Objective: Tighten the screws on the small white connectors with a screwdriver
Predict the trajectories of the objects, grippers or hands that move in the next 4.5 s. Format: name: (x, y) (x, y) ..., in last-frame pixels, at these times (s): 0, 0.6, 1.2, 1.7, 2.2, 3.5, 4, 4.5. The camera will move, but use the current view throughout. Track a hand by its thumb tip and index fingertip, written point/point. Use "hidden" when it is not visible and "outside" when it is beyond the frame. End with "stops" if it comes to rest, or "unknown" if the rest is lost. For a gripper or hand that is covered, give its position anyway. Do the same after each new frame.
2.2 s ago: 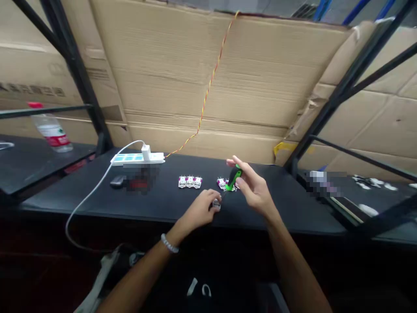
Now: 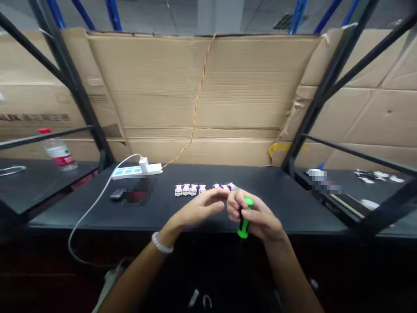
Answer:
green and black screwdriver: (244, 223) (237, 262) (231, 262) (230, 252) (236, 257) (232, 264) (223, 289) (248, 275)
left hand: (225, 204)/(231, 198) (218, 264)/(238, 229) (226, 246)/(233, 236) (230, 244)/(235, 223) (227, 255)/(232, 233) (209, 233)/(228, 217) (209, 221)/(215, 250) (223, 243)/(208, 266)
right hand: (245, 214)/(247, 211) (231, 293)/(232, 261) (223, 266)/(221, 239) (224, 266)/(213, 250) (230, 268)/(221, 243) (231, 281)/(215, 251) outside/(209, 298) unknown

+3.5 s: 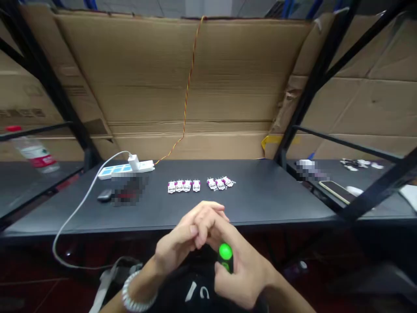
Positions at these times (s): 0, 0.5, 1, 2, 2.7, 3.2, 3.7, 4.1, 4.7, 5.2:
green and black screwdriver: (225, 261) (216, 286) (241, 271) (296, 237) (299, 238) (306, 241) (306, 240) (304, 239) (232, 202) (234, 204)
small white and purple connector: (212, 184) (212, 184) (212, 184) (209, 205) stops
left hand: (201, 232)/(220, 213) (200, 218)/(208, 247) (215, 241)/(201, 264) (209, 206)/(212, 205) (210, 200)/(210, 191) (211, 189)/(217, 192) unknown
right hand: (225, 277)/(208, 250) outside/(202, 298) unknown

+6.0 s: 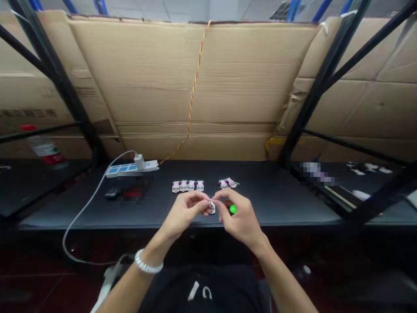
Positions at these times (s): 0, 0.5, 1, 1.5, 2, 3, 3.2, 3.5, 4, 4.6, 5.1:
green and black screwdriver: (233, 210) (233, 209) (230, 208) (240, 204) (242, 204) (231, 209) (227, 209) (222, 210) (221, 210) hidden hidden
right hand: (216, 201)/(215, 205) (214, 204)/(214, 207) (213, 204)/(212, 207) (224, 198)/(223, 203) (225, 198)/(225, 203) (218, 208)/(216, 209) (216, 209)/(213, 211) stops

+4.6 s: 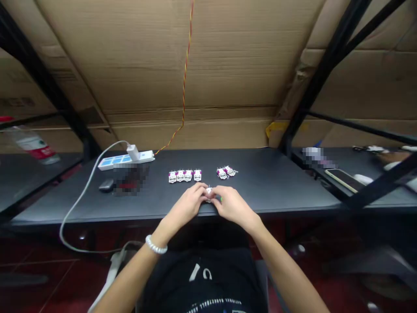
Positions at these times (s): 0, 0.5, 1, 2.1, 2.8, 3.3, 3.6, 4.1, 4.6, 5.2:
green and black screwdriver: hidden hidden (251, 193) (226, 176) (207, 173) stops
right hand: (212, 199)/(208, 201) (214, 197)/(210, 201) (256, 190)/(256, 168) (223, 173)/(231, 150) (207, 170)/(201, 154) (211, 168)/(205, 151) (210, 169)/(207, 151) (212, 169)/(208, 150) (210, 171)/(205, 154) (208, 172)/(202, 154)

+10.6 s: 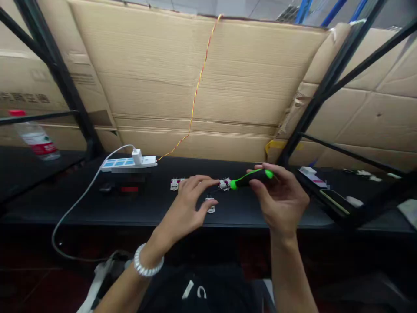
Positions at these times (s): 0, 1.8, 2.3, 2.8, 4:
green and black screwdriver: (246, 180) (225, 181) (224, 180) (219, 181) (287, 187)
left hand: (215, 198)/(220, 184) (234, 187)/(235, 188) (235, 187)/(235, 187) (227, 187)/(228, 188) (217, 187)/(217, 186)

